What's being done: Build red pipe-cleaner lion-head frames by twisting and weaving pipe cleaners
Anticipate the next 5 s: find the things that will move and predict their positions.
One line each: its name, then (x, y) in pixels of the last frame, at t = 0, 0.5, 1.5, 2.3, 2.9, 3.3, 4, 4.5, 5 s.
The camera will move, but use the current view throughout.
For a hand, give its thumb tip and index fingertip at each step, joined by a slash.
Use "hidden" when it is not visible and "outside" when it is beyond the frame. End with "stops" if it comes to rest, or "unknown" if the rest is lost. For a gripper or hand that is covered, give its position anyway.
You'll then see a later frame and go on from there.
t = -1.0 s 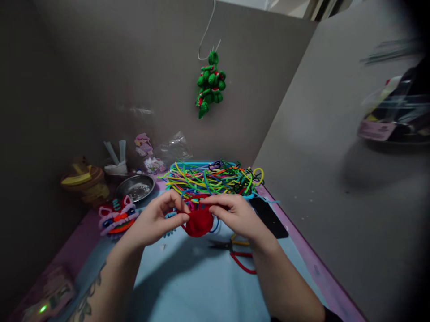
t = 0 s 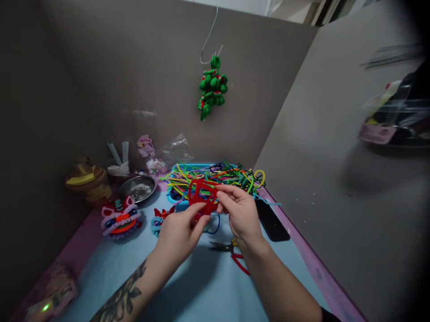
red pipe-cleaner lion-head frame: (202, 199) (200, 200) (197, 208) (196, 210) (198, 205) (201, 219) (200, 220) (191, 204) (186, 201)
left hand: (207, 218)/(206, 207) (206, 216)/(208, 218) (195, 211)/(198, 211) (193, 207)/(196, 210) (194, 211)/(194, 215) (196, 215)/(193, 225) (191, 214)/(190, 224) (183, 200)/(182, 206) (177, 194)/(176, 200)
right hand: (216, 193)/(215, 188) (214, 196)/(212, 191) (206, 208)/(197, 208) (203, 208)/(202, 210) (213, 200)/(207, 202) (214, 204)/(208, 210) (213, 211)/(211, 216) (219, 197)/(212, 194) (218, 202)/(211, 205)

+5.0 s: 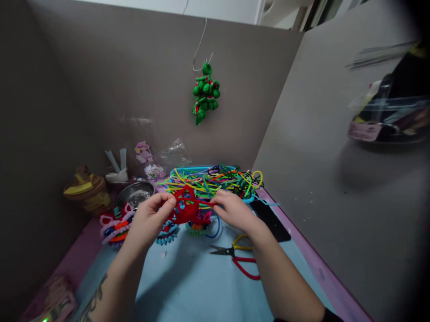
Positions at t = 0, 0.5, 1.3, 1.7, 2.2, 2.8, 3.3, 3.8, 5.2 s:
red pipe-cleaner lion-head frame: (184, 206) (179, 202) (198, 213) (200, 215) (193, 206) (197, 203) (193, 206) (200, 214) (195, 203)
left hand: (175, 200)/(174, 205) (172, 195)/(171, 200) (191, 204)/(190, 211) (196, 210)/(194, 216) (188, 202)/(186, 207) (191, 204)/(189, 209) (185, 199)/(184, 204) (200, 210)/(198, 216) (189, 202)/(185, 205)
right hand: (216, 206)/(210, 208) (230, 195)/(226, 199) (208, 204)/(202, 204) (201, 210)/(196, 210) (205, 212)/(201, 209) (195, 226)/(181, 226) (194, 272)/(191, 273) (207, 205)/(201, 207) (175, 251)/(176, 236)

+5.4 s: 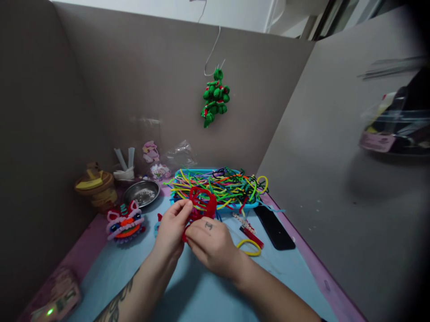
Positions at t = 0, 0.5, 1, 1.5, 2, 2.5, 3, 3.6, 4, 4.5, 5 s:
red pipe-cleaner lion-head frame: (202, 204) (199, 210) (207, 202) (204, 206) (203, 209) (204, 203) (202, 200) (203, 220) stops
left hand: (196, 202)/(191, 205) (189, 199)/(186, 201) (196, 203)/(190, 204) (194, 202)/(193, 204) (194, 202)/(194, 207) (197, 204)/(194, 205) (200, 208)/(194, 205) (197, 211)/(202, 212) (200, 212)/(203, 215) (199, 208)/(199, 215) (203, 212)/(205, 217)
right hand: (187, 239)/(184, 242) (185, 264)/(177, 271) (195, 236)/(196, 242) outside/(232, 313) (221, 211)/(217, 217) (206, 215)/(199, 209) (206, 218)/(193, 209) (210, 209)/(208, 208) (214, 201)/(213, 199) (203, 212)/(202, 210) (204, 208)/(206, 208)

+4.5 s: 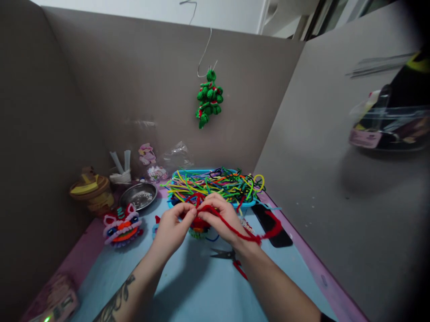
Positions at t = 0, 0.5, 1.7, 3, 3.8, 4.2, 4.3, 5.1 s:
left hand: (196, 210)/(196, 216) (200, 213)/(202, 218) (196, 218)/(192, 226) (193, 218)/(197, 215) (194, 214)/(192, 219) (191, 211)/(188, 215) (190, 211)/(188, 215) (185, 206)/(184, 210)
right hand: (199, 213)/(198, 211) (201, 209)/(202, 209) (210, 204)/(210, 202) (204, 208)/(203, 212) (216, 199)/(216, 198) (220, 195)/(221, 187) (219, 196)/(217, 190) (207, 209)/(202, 210)

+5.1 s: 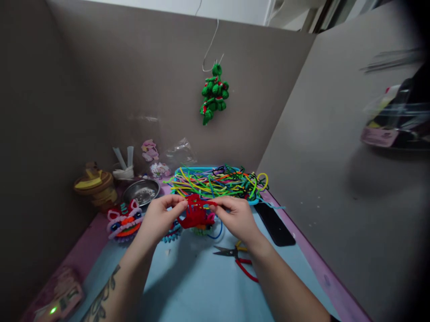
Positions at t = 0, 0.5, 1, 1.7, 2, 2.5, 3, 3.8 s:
red pipe-cleaner lion-head frame: (196, 212) (198, 213) (201, 217) (201, 210) (202, 211) (203, 218) (203, 210) (203, 207)
left hand: (188, 203)/(187, 206) (190, 202)/(188, 205) (199, 205)/(195, 209) (195, 201)/(192, 204) (196, 202)/(193, 206) (200, 205)/(197, 208) (197, 201)/(192, 206) (197, 200)/(192, 205)
right hand: (211, 206)/(206, 207) (209, 205)/(210, 211) (210, 205)/(208, 225) (209, 210)/(211, 191) (218, 199)/(220, 188) (206, 210)/(204, 213) (210, 211)/(211, 205) (199, 238)/(194, 248)

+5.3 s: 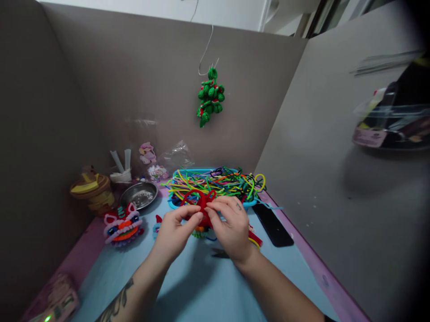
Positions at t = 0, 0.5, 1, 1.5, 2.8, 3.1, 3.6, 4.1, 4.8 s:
red pipe-cleaner lion-head frame: (200, 207) (198, 206) (198, 205) (192, 203) (200, 209) (200, 217) (199, 211) (196, 211) (198, 217)
left hand: (202, 215)/(205, 214) (200, 214)/(201, 213) (191, 204)/(188, 203) (185, 199)/(184, 206) (197, 206)/(195, 211) (201, 208)/(198, 214) (199, 210)/(196, 208) (202, 216)/(196, 212) (203, 223)/(197, 211)
right hand: (210, 207)/(205, 207) (205, 209)/(200, 209) (198, 221)/(202, 212) (195, 221)/(193, 226) (205, 213)/(200, 215) (205, 217)/(198, 221) (203, 215)/(195, 215) (206, 211)/(200, 213) (206, 212)/(202, 219)

